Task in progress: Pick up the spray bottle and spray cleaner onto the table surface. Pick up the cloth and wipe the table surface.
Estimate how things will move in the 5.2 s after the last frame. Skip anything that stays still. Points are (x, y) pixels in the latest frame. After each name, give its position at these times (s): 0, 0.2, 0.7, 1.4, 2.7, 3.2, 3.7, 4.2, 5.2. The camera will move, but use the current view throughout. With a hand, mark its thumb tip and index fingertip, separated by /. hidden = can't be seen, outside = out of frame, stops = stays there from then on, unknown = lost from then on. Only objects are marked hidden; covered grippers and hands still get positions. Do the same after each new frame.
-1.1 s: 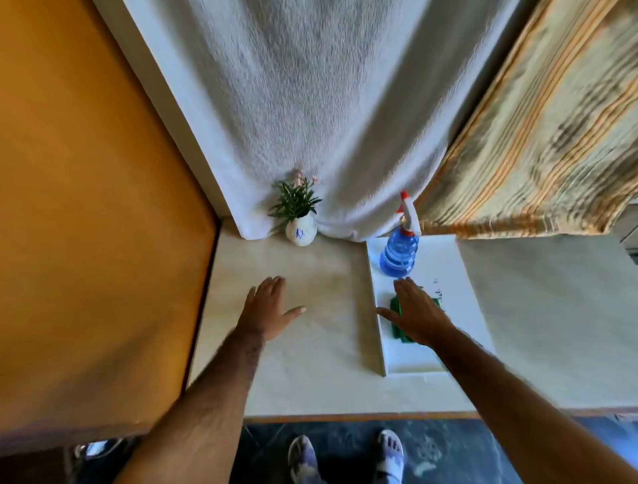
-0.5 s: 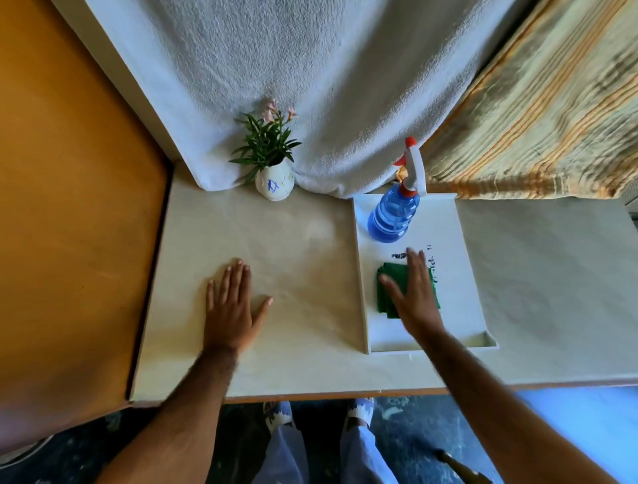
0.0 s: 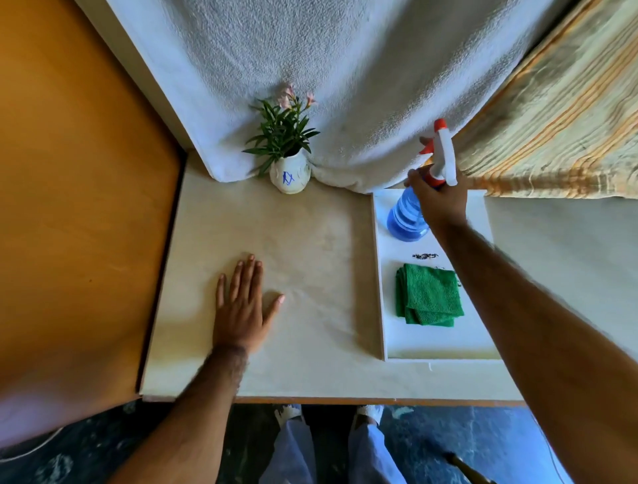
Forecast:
blue spray bottle: (417, 203) (403, 205) (328, 257) (330, 255) (411, 200) (417, 198) stops
green folded cloth: (430, 294) (430, 294) (430, 294) (430, 294) (430, 294) (421, 292) (305, 247) (270, 189) (282, 200)
right hand: (412, 175)/(417, 167) (394, 172)/(393, 152) (291, 213)/(300, 215) (310, 213)/(308, 213) (396, 180)/(417, 167) (419, 322)/(418, 278) (324, 255)/(306, 241) (288, 197)/(272, 192) (298, 211)/(282, 203)

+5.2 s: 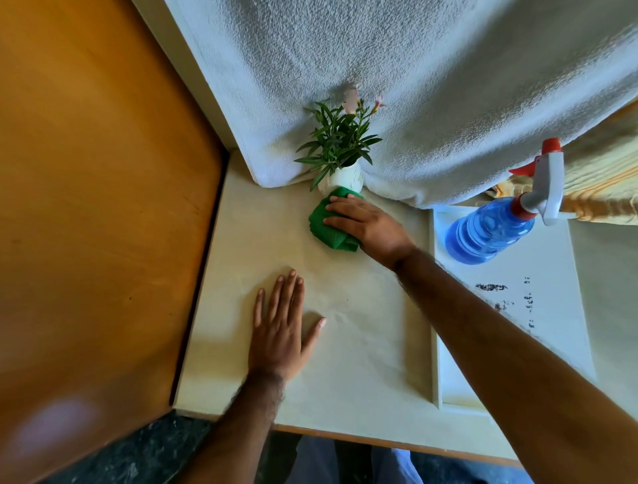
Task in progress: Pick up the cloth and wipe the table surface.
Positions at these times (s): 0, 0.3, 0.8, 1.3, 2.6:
green folded cloth: (336, 220) (336, 232) (349, 225) (328, 209) (456, 311)
right hand: (347, 226)/(331, 217) (347, 239)/(332, 225) (359, 234)/(345, 217) (337, 214)/(323, 209) (476, 322)/(460, 283)

